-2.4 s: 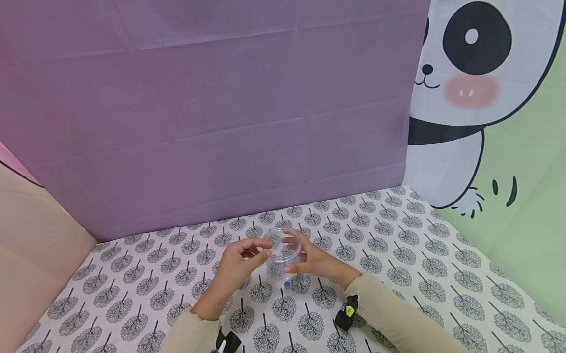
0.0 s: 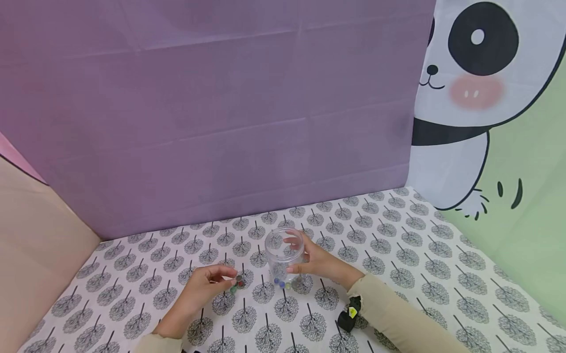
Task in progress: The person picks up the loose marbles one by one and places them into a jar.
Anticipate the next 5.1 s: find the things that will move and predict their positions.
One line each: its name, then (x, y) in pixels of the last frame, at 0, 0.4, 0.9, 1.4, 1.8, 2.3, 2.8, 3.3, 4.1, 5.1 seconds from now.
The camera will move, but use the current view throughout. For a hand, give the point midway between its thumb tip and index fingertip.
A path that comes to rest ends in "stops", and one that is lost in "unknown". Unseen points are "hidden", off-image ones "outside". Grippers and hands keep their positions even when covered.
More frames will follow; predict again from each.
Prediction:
green glass marble: (233, 290) (233, 290) (233, 290) (235, 290) (236, 291) (236, 291) (237, 290) (237, 283) (239, 270) (247, 253)
left hand: (230, 276) (227, 280) (228, 283) (229, 286) (230, 289) (231, 289) (232, 286) (232, 281) (235, 267) (241, 251)

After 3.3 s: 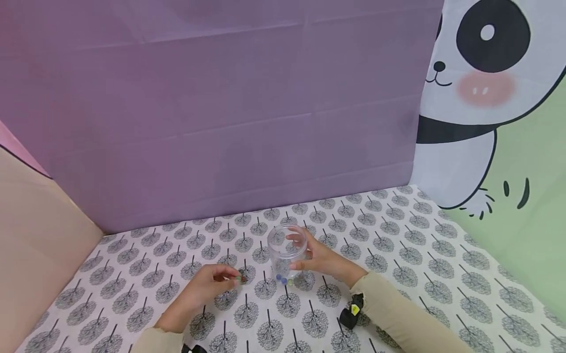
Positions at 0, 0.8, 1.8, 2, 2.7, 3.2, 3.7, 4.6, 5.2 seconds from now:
green glass marble: (239, 279) (241, 266) (250, 249) (252, 247) (258, 242) (267, 238) (271, 238) (275, 241) (286, 282)
left hand: (234, 277) (237, 264) (244, 248) (246, 246) (252, 241) (259, 237) (264, 238) (266, 240) (266, 241)

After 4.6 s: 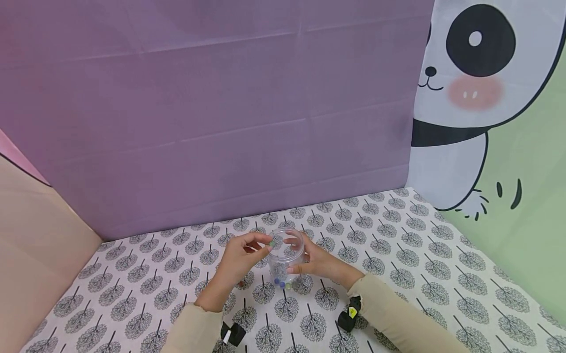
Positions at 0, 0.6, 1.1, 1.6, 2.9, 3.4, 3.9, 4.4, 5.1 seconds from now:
green glass marble: (272, 244) (284, 285) stops
left hand: (264, 244) (264, 245) (255, 249) (245, 260) (234, 270) (232, 273) (232, 277) stops

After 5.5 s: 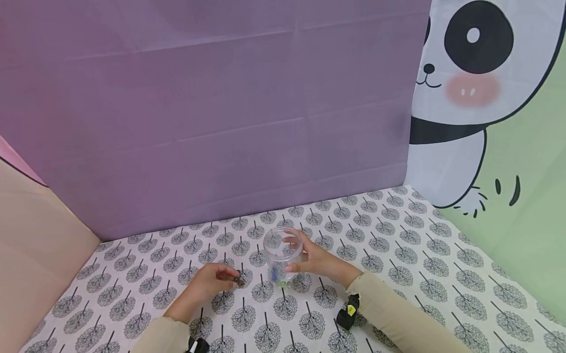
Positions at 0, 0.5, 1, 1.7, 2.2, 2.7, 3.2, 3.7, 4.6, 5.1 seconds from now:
teal glass marble: (237, 279) (237, 278) (237, 278) (234, 276) (235, 273) (236, 269) (239, 266) (244, 260) (253, 250) (258, 245)
left hand: (231, 280) (231, 279) (230, 279) (229, 274) (229, 271) (232, 267) (234, 263) (239, 258) (247, 250) (252, 244)

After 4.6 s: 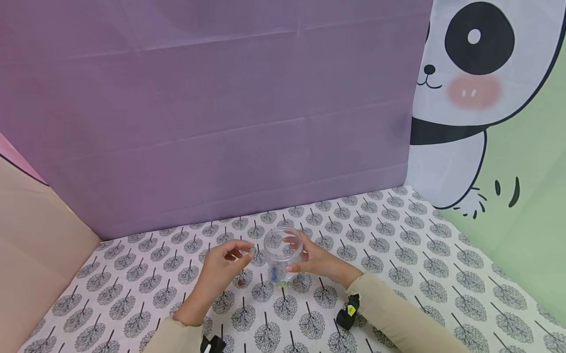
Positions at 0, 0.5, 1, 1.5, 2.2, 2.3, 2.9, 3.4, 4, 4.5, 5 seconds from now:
teal glass marble: (253, 250) (259, 244) (265, 244) (267, 243) (268, 244) (268, 245) hidden hidden hidden hidden hidden
left hand: (247, 250) (253, 243) (258, 243) (261, 243) (261, 244) (261, 244) (252, 248) (241, 253) (234, 258) (230, 260) (230, 263)

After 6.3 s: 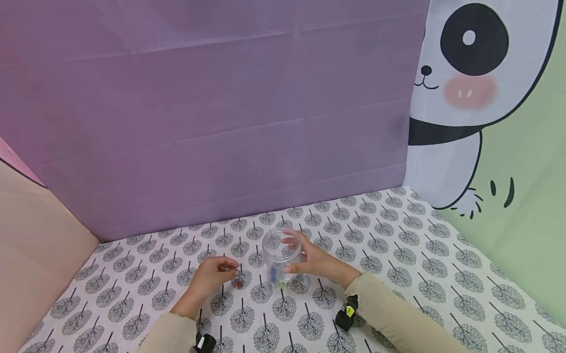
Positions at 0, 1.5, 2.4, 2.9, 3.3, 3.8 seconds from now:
clear glass marble: (237, 277) (238, 274) (238, 268) (244, 261) (248, 258) (252, 254)
left hand: (232, 268) (232, 270) (233, 265) (239, 258) (242, 257) (246, 252)

